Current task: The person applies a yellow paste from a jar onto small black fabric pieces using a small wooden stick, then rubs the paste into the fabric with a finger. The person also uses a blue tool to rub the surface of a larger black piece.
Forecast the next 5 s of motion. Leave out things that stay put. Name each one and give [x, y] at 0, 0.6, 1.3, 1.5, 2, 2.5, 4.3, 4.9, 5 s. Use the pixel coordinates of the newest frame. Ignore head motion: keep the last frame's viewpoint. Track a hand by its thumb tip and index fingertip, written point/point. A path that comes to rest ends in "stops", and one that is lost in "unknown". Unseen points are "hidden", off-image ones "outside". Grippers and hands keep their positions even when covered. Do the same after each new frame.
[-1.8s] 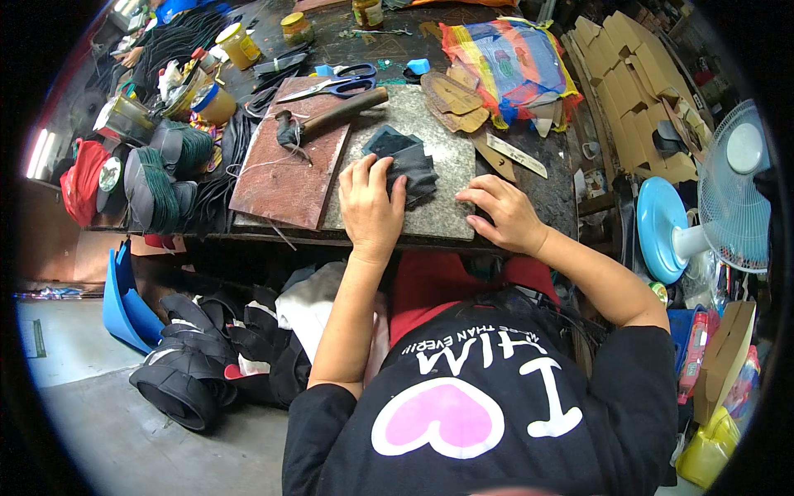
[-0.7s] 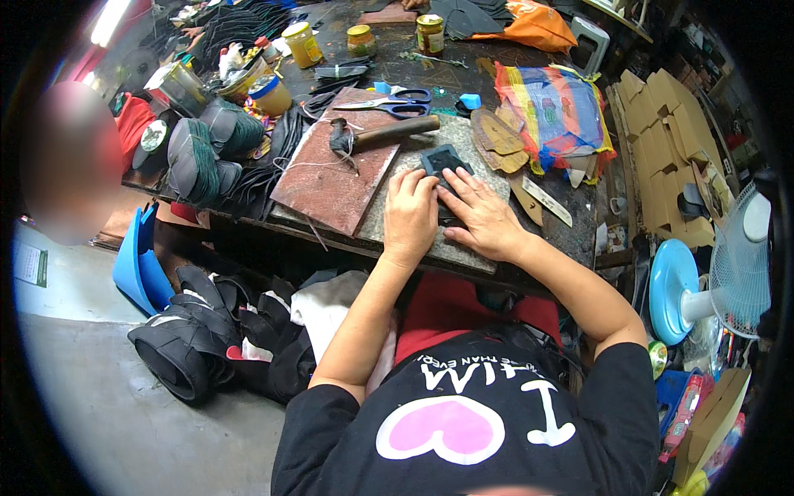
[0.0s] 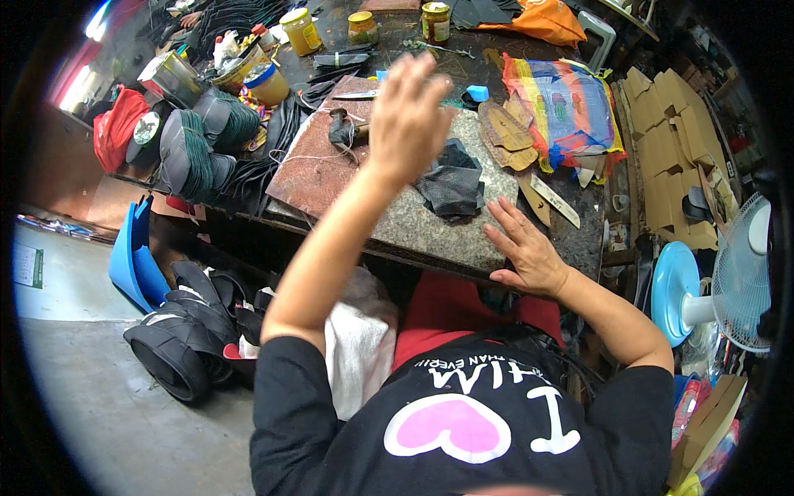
jar of yellow paste: [362, 31] [378, 18] [397, 3] [458, 58] [420, 192] [417, 196] [499, 186] stops
yellow jar lid: [360, 17] [372, 4] outside [392, 20] [409, 181] [408, 185] [508, 172] stops
reddish-brown board: [323, 155] [323, 155] [323, 155] [323, 155] [323, 155] [323, 155] [323, 152] [316, 135] [321, 133]
left hand: [449, 109]/[445, 83] [381, 33]/[360, 6] outside [431, 34]/[428, 20] [421, 189]/[414, 156] [423, 186]/[413, 151] [386, 159]/[379, 124] [390, 132]/[376, 104] [444, 166]/[435, 145]
right hand: [490, 279]/[482, 228] [485, 295]/[476, 230] [483, 289]/[474, 224] [483, 281]/[474, 226] [485, 173]/[491, 129] [476, 178]/[473, 136] [477, 209]/[505, 160] stops

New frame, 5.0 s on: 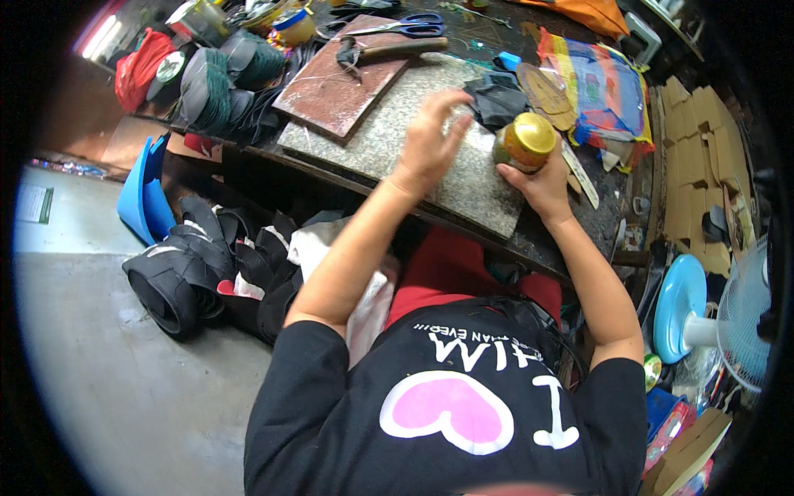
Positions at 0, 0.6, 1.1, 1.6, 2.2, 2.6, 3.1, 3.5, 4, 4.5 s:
jar of yellow paste: [522, 148] hidden hidden [576, 195] [567, 178] stops
yellow jar lid: [533, 133] hidden hidden [578, 182] [573, 163] [575, 140] [562, 130] [563, 135] [570, 142] [564, 144]
left hand: [465, 119]/[459, 98] [543, 164]/[557, 125] [559, 139]/[531, 115] [579, 210]/[588, 178] [576, 192]/[594, 154] [596, 150]/[563, 135] [583, 142]/[572, 125] [582, 142]/[564, 120] [587, 155]/[574, 131] [531, 130]/[546, 112]
right hand: [495, 167]/[532, 127] [500, 162]/[531, 127] [492, 167]/[514, 133] [540, 215]/[573, 178] [535, 185]/[571, 151] [531, 183]/[574, 147] [600, 169]/[586, 154] [601, 166]/[588, 157] [609, 174]/[595, 160] [623, 199]/[603, 184]

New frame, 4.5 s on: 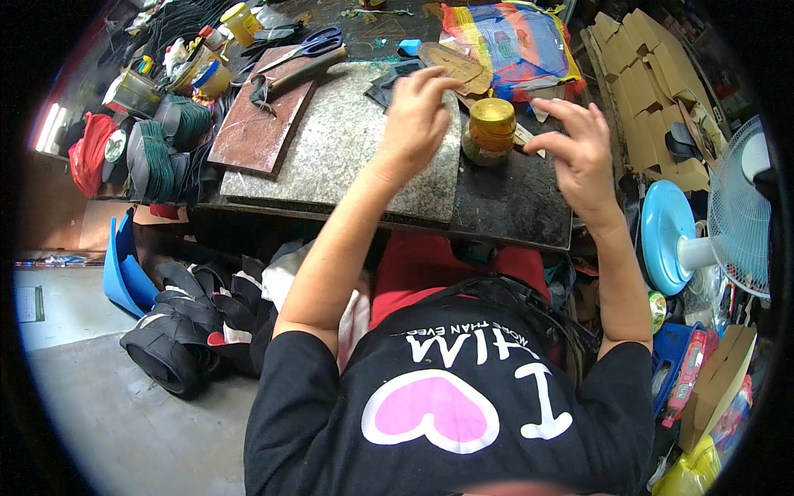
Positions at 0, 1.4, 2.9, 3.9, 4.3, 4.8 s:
left hand: [444, 107]/[454, 84] [423, 174]/[431, 144] [426, 163]/[424, 142] [423, 162]/[420, 141] [423, 168]/[425, 148] [426, 164]/[429, 141]
right hand: [560, 144]/[532, 136] [466, 185]/[442, 169] [481, 204]/[458, 183] [464, 213]/[451, 185] [472, 189]/[441, 161] [478, 201]/[449, 178]

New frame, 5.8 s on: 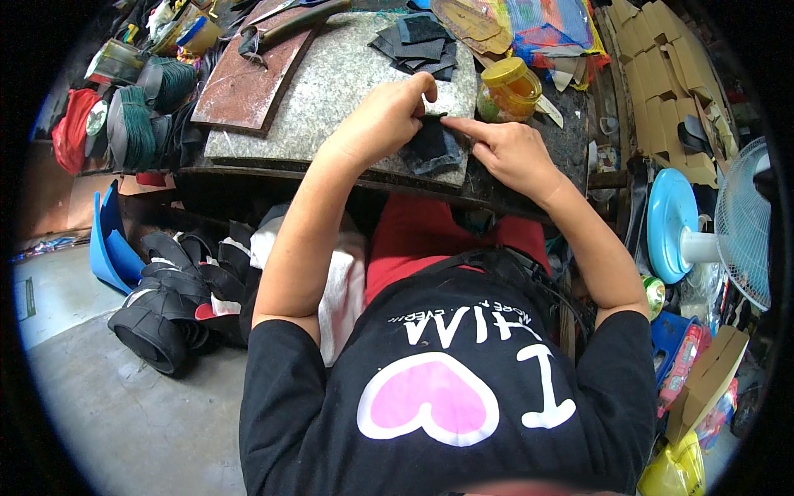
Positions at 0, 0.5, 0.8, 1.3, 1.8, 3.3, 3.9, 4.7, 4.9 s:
small black fabric piece: [431, 145] [429, 145] [429, 145] [428, 145] [433, 145] [316, 100] stops
small black fabric piece: hidden hidden hidden hidden hidden [414, 95] [443, 131] [435, 133] [435, 133]
left hand: [415, 119]/[429, 96] [415, 119]/[426, 95] [417, 121]/[426, 93] [418, 120]/[424, 94] [412, 126]/[422, 105] [399, 94]/[392, 89] [430, 134]/[428, 113] [423, 141]/[421, 127] [422, 138]/[421, 125]
right hand: [480, 143]/[447, 121] [485, 160]/[449, 135] [477, 171]/[448, 152] [483, 169]/[452, 156] [557, 91]/[542, 72] [560, 112]/[541, 97] [489, 154]/[466, 118] [474, 171]/[452, 138] [460, 181]/[441, 146]

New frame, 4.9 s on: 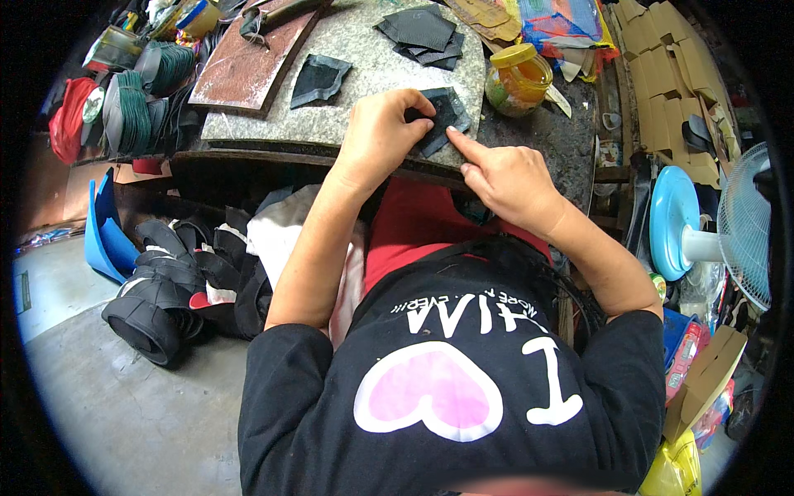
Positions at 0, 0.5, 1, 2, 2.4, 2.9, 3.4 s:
small black fabric piece: [442, 118] [443, 123] [444, 129] [433, 136] stops
right hand: [466, 167]/[447, 131] [480, 156]/[461, 140] [486, 157]/[458, 131] [573, 78]/[553, 67] [510, 130]/[480, 112] [488, 173]/[459, 153] [556, 74]/[537, 66]

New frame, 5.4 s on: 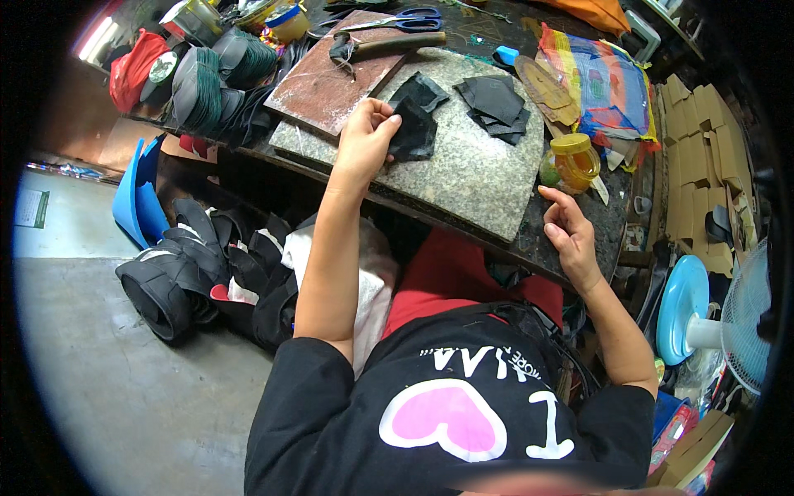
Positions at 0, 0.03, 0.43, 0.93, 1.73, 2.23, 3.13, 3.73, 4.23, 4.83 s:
small black fabric piece: [412, 131] [413, 131] [405, 134] [394, 138] stops
small black fabric piece: hidden hidden hidden [482, 107] [499, 195] [499, 195] [496, 197] [496, 192] stops
left hand: [394, 121]/[388, 119] [396, 118]/[390, 117] [433, 111]/[425, 89] [479, 127]/[491, 118] [482, 199]/[491, 183] [482, 197]/[494, 181] [476, 194]/[491, 179] [484, 194]/[483, 178] [480, 202]/[481, 178] [476, 200]/[483, 175]
right hand: [545, 227]/[541, 189] [546, 227]/[541, 189] [542, 226]/[540, 186] [541, 223]/[539, 187] [530, 208]/[517, 177] [539, 215]/[524, 185] [530, 223]/[515, 194] [603, 183]/[589, 166] [619, 177]/[602, 163] [525, 226]/[510, 192]

